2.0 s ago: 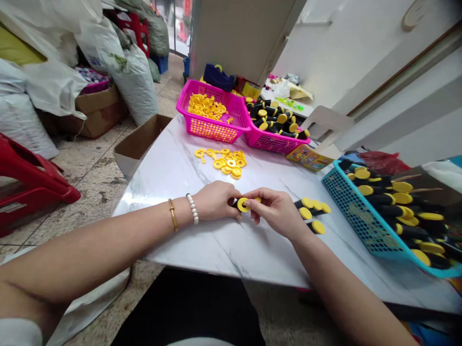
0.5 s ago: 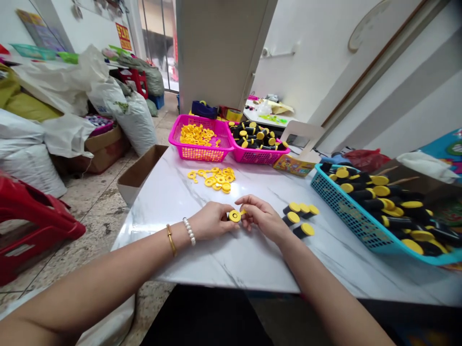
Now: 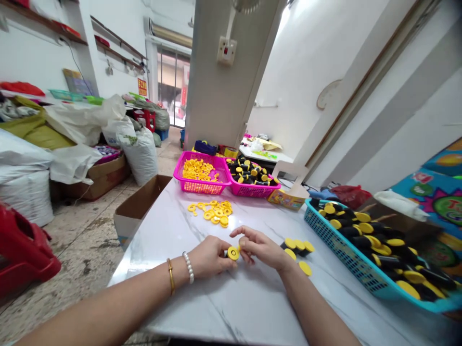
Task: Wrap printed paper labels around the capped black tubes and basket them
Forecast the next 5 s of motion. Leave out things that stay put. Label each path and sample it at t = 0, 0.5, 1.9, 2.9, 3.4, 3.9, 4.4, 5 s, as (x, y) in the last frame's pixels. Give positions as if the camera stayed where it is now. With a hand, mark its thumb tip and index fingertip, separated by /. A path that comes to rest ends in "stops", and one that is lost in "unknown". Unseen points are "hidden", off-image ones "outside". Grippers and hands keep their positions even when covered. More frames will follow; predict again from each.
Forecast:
black tube with yellow cap: (230, 253) (233, 253) hidden hidden hidden (335, 287) (324, 276) (327, 279)
right hand: (238, 243)/(232, 240) (235, 246)/(235, 244) (240, 269)/(238, 254) (290, 265)/(295, 253) (306, 262)/(311, 252) (315, 275)/(331, 253) (323, 276)/(323, 251) (227, 206)/(229, 194)

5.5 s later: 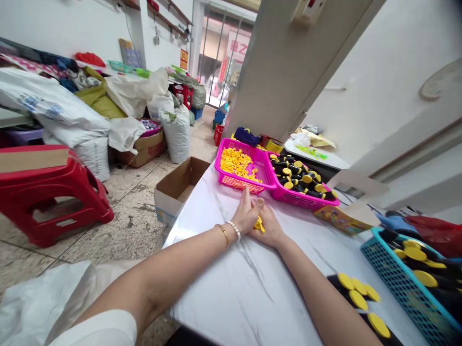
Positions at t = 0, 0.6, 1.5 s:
pile of yellow plastic rings: (258, 224) (254, 214) (241, 219)
left hand: (262, 198)/(250, 187) (239, 188)/(243, 196) (234, 181)/(240, 192)

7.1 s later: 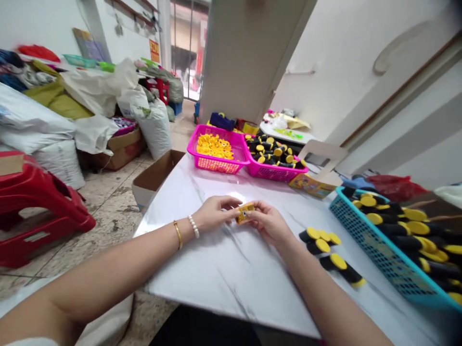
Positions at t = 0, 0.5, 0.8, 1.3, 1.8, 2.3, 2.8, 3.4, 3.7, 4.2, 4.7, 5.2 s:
stack of printed yellow labels: (245, 212) (244, 213) (244, 217) (245, 223) (243, 224) (255, 225) (260, 221) (243, 233) (247, 250) (245, 216) (244, 215) (247, 245)
left hand: (243, 213)/(244, 207) (245, 216)/(236, 214) (244, 215)/(232, 214) (237, 215)/(232, 211) (240, 219)/(236, 225) (244, 225)/(252, 223) (240, 211)/(248, 204) (243, 236)/(232, 233) (248, 249)/(241, 246) (248, 213)/(239, 217) (245, 216)/(238, 219) (238, 224)/(228, 225)
right hand: (245, 214)/(248, 209) (242, 215)/(244, 215) (241, 216)/(244, 215) (243, 220)/(246, 218) (242, 220)/(243, 219) (250, 209)/(249, 215) (258, 217)/(255, 225) (241, 230)/(242, 239) (244, 242)/(247, 252) (246, 213)/(246, 215) (243, 214)/(244, 219) (252, 244)/(242, 221)

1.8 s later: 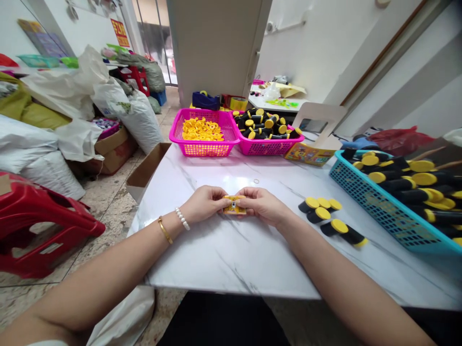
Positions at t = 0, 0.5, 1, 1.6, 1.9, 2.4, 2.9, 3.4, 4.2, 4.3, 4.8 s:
stack of printed yellow labels: (234, 205) (246, 204) (250, 199) (236, 213) (242, 230) (236, 196) (236, 195) (244, 225) (250, 228) (251, 226) (247, 227)
left hand: (233, 200)/(230, 207) (236, 206)/(244, 202) (229, 192)/(237, 183) (237, 216)/(226, 216) (242, 229)/(237, 226) (239, 193)/(231, 199) (237, 196)/(230, 201) (232, 206)/(222, 208) (247, 237)/(244, 214) (248, 236)/(246, 215) (243, 271)/(248, 243)
right hand: (234, 201)/(237, 200) (243, 188)/(243, 194) (248, 196)/(248, 204) (236, 211)/(238, 220) (239, 222)/(244, 231) (237, 193)/(239, 195) (235, 195)/(237, 200) (248, 222)/(237, 202) (267, 236)/(263, 219) (266, 243)/(260, 224) (265, 242)/(263, 227)

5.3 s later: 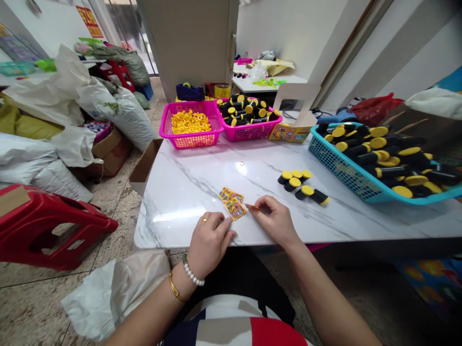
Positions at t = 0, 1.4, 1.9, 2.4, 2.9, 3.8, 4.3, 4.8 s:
single printed yellow label sleeve: (250, 208) hidden hidden (271, 212) (264, 220) (218, 236) (223, 231) (228, 226)
left hand: (233, 233)/(235, 222) (250, 162)/(247, 166) outside (370, 180)/(356, 185) (272, 225)/(265, 223) (216, 245)/(217, 242) unknown

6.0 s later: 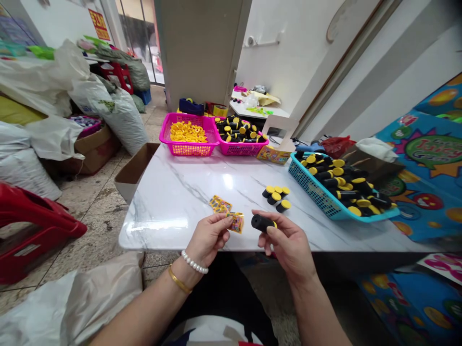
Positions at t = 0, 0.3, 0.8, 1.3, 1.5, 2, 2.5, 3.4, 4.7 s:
black tube with yellow cap: (263, 224) (255, 228) (254, 233) (241, 241) (236, 238) (232, 235) (235, 241) (236, 240) hidden
single printed yellow label sleeve: (235, 223) (239, 224) (239, 228) (229, 238) (232, 236) (229, 234) (235, 241) (235, 238) hidden
left hand: (237, 216)/(234, 219) (237, 217)/(235, 222) (237, 220)/(236, 225) (238, 244)/(238, 230) (244, 242)/(242, 234) (239, 238)/(239, 232) (236, 228)/(231, 240) (229, 220)/(231, 228) (261, 289)/(256, 291)
right hand: (262, 226)/(257, 215) (254, 228)/(255, 225) (252, 237)/(252, 226) (247, 248)/(241, 233) (244, 246)/(244, 221) (238, 242)/(237, 232) (237, 250)/(238, 232) (229, 246)/(230, 225) (302, 242)/(301, 242)

